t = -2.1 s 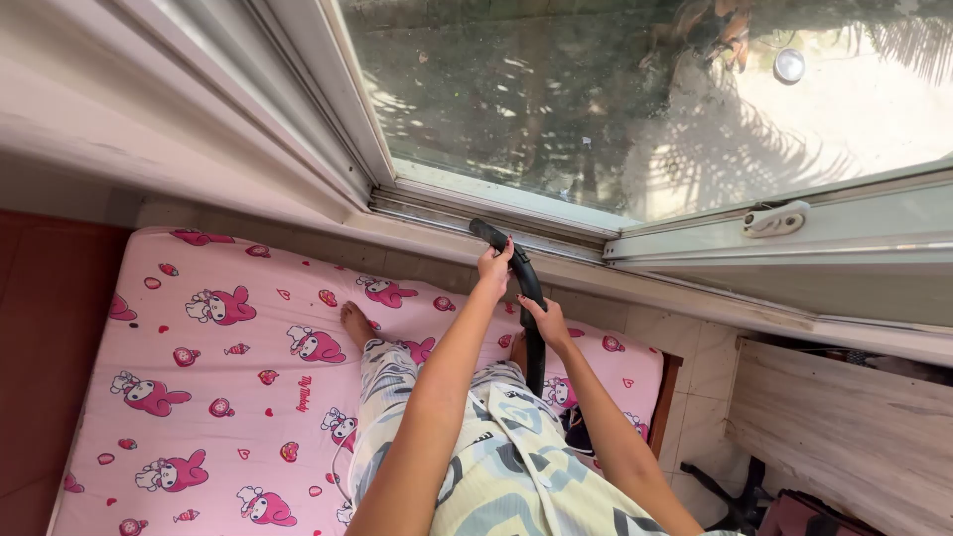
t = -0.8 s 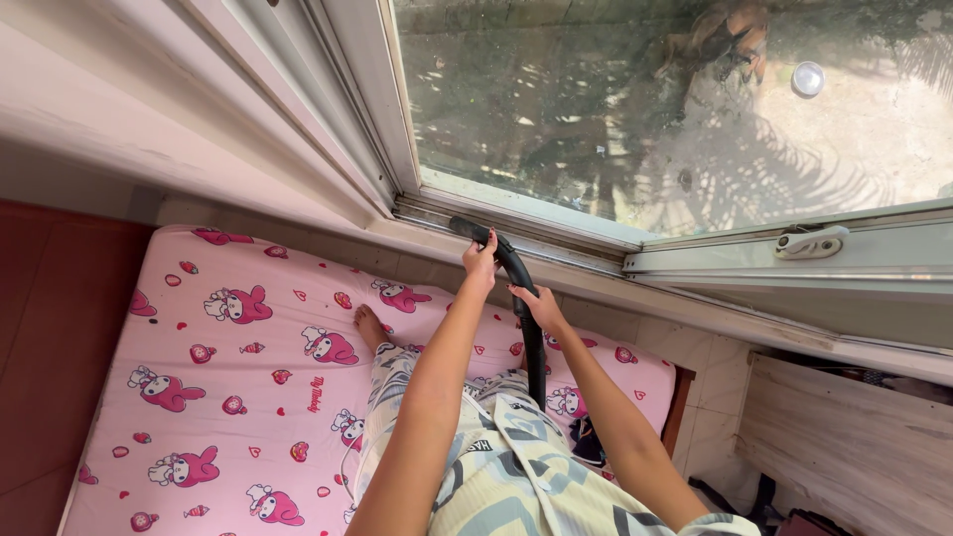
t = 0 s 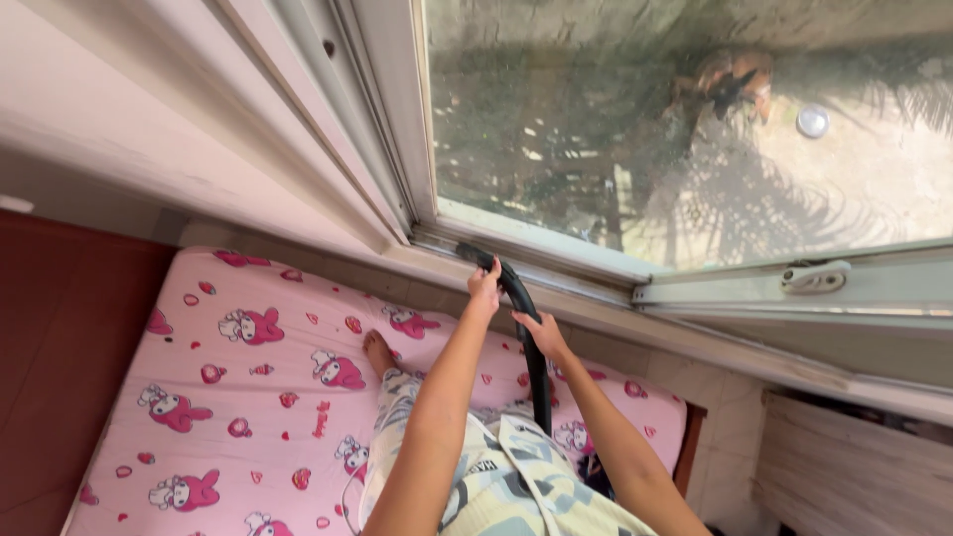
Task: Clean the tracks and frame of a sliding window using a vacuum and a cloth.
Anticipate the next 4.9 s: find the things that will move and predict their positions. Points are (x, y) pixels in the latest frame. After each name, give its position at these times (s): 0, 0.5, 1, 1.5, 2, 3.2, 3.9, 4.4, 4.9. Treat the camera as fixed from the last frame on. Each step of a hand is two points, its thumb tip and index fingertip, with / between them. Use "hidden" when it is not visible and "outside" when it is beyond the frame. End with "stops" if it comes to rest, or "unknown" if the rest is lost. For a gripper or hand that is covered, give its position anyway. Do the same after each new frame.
black vacuum hose with nozzle: (517, 292) (517, 289) (510, 286) (504, 284) (498, 281) (495, 286) (494, 288) (494, 285) (501, 289)
left hand: (498, 256)/(496, 259) (499, 256)/(497, 255) (492, 255)/(489, 253) (485, 253)/(483, 249) (479, 251)/(476, 249) (472, 254)/(470, 250) (469, 258)/(467, 253) (471, 251)/(470, 247) (478, 256)/(476, 253)
right hand: (515, 313)/(517, 324) (518, 313)/(513, 318) (512, 310)/(507, 317) (504, 307)/(505, 316) (499, 304)/(503, 317) (495, 306)/(492, 309) (492, 309)/(496, 316) stops

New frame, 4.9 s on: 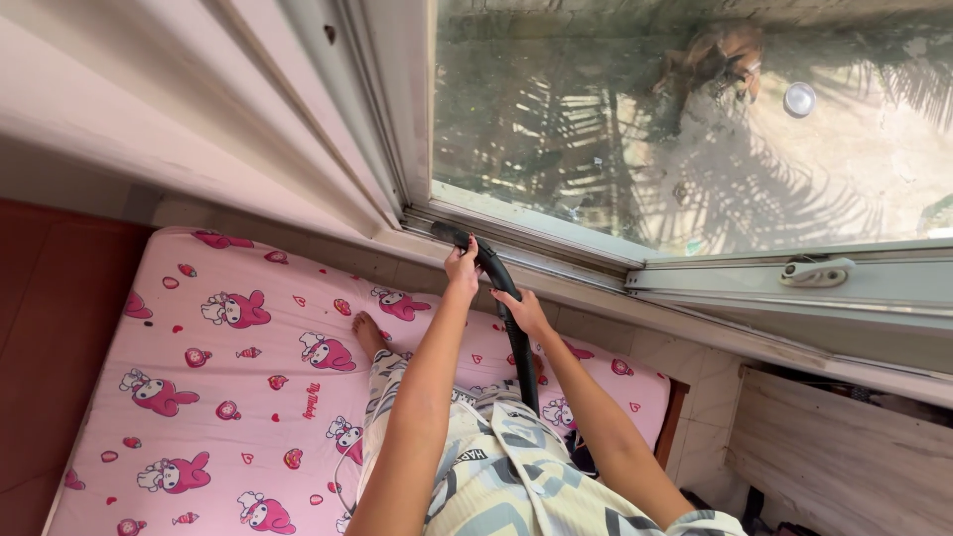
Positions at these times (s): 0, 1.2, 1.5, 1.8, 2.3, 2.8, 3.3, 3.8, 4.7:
black vacuum hose with nozzle: (497, 272) (525, 292) (536, 299) (553, 305) (577, 316) (588, 325) (594, 330) (584, 323) (614, 339)
left hand: (474, 237)/(472, 234) (508, 262)/(507, 257) (518, 267)/(518, 263) (537, 273)/(535, 269) (564, 280)/(564, 284) (577, 286)/(577, 291) (583, 292)/(583, 297) (569, 286)/(570, 288) (609, 298)/(610, 299)
right hand: (495, 293)/(497, 302) (524, 316)/(526, 324) (534, 322)/(536, 330) (551, 327)/(553, 338) (575, 337)/(572, 350) (585, 343)/(583, 360) (595, 352)/(593, 364) (582, 345)/(581, 360) (609, 356)/(606, 366)

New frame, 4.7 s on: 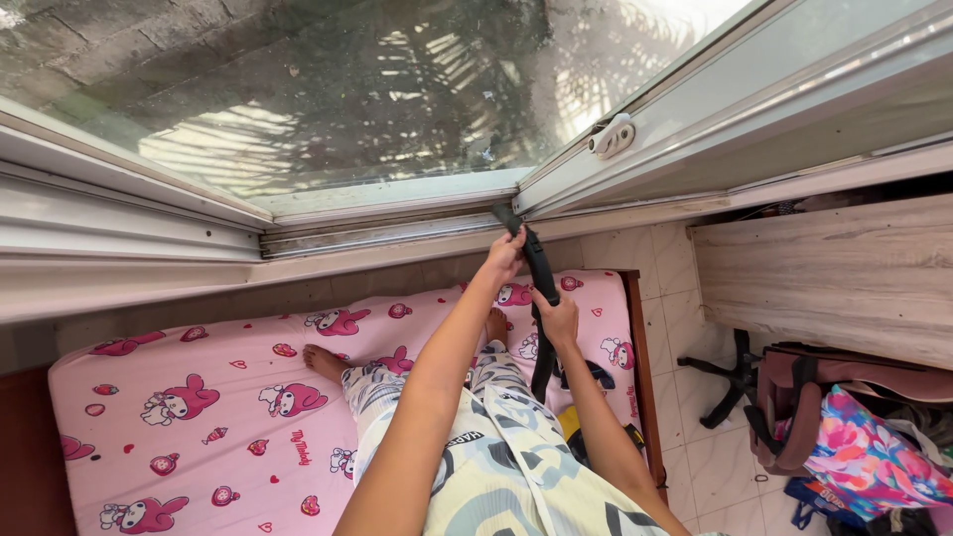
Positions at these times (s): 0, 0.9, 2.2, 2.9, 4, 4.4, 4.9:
black vacuum hose with nozzle: (538, 265) (531, 261) (513, 266) (537, 265) (454, 271) (508, 270) (515, 279)
left hand: (523, 227)/(525, 227) (520, 225)/(520, 224) (497, 230)/(501, 235) (526, 228)/(529, 234) (427, 240)/(439, 238) (476, 247)/(480, 248) (434, 292)/(435, 290)
right hand: (531, 288)/(536, 297) (522, 285)/(527, 298) (509, 291)/(518, 302) (530, 288)/(537, 301) (457, 302)/(472, 304) (505, 297)/(512, 308) (513, 311)/(520, 318)

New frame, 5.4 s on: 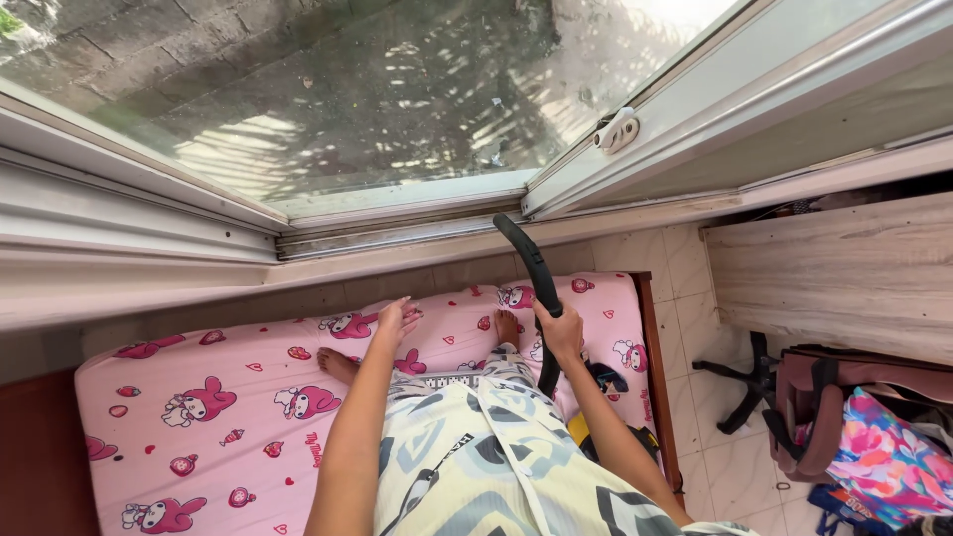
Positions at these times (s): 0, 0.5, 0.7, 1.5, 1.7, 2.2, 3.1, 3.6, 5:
black vacuum hose with nozzle: (538, 270) (547, 251) (547, 252) (553, 253) (553, 255) (526, 258) (446, 281) (444, 296) (481, 279)
left hand: (407, 296)/(412, 296) (418, 293)/(424, 292) (415, 296)/(421, 294) (415, 296)/(420, 295) (416, 296)/(421, 294) (418, 298)/(424, 295) (410, 280)/(411, 280) (444, 260)/(432, 249) (473, 250)/(445, 255)
right hand: (534, 300)/(541, 310) (537, 274)/(543, 287) (537, 274)/(542, 290) (544, 283)/(548, 294) (543, 279)/(547, 294) (518, 279)/(526, 292) (449, 308)/(466, 305) (438, 322)/(471, 297) (497, 272)/(499, 260)

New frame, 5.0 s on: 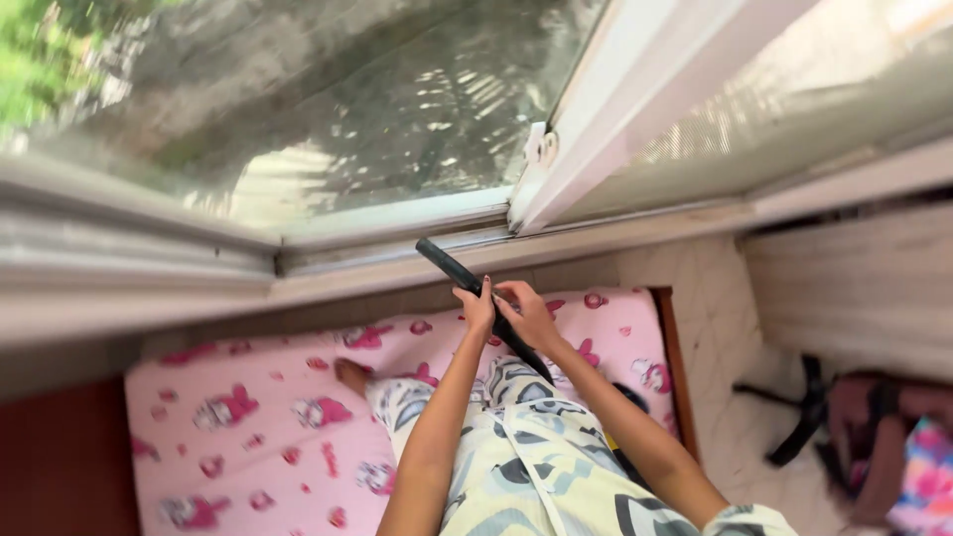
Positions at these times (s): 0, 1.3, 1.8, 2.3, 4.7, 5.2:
black vacuum hose with nozzle: (491, 305) (479, 305) (465, 322) (428, 306) hidden hidden
left hand: (486, 275)/(460, 281) (467, 261)/(455, 272) (456, 274)/(453, 284) (414, 259)/(418, 270) unknown

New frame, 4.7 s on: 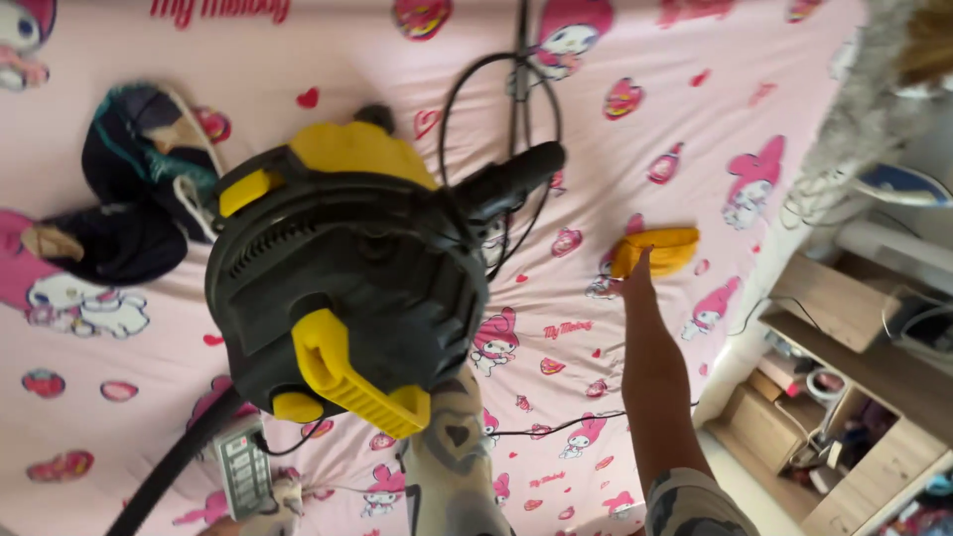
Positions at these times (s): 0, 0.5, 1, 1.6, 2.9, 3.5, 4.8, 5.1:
black vacuum hose with nozzle: hidden hidden (107, 421) (31, 419) outside outside outside outside
yellow cloth: (657, 252) (596, 322) (481, 363) (22, 529) (405, 340) (485, 278) (458, 464) outside
right hand: (655, 245)/(628, 259) (629, 332)/(627, 321) unknown

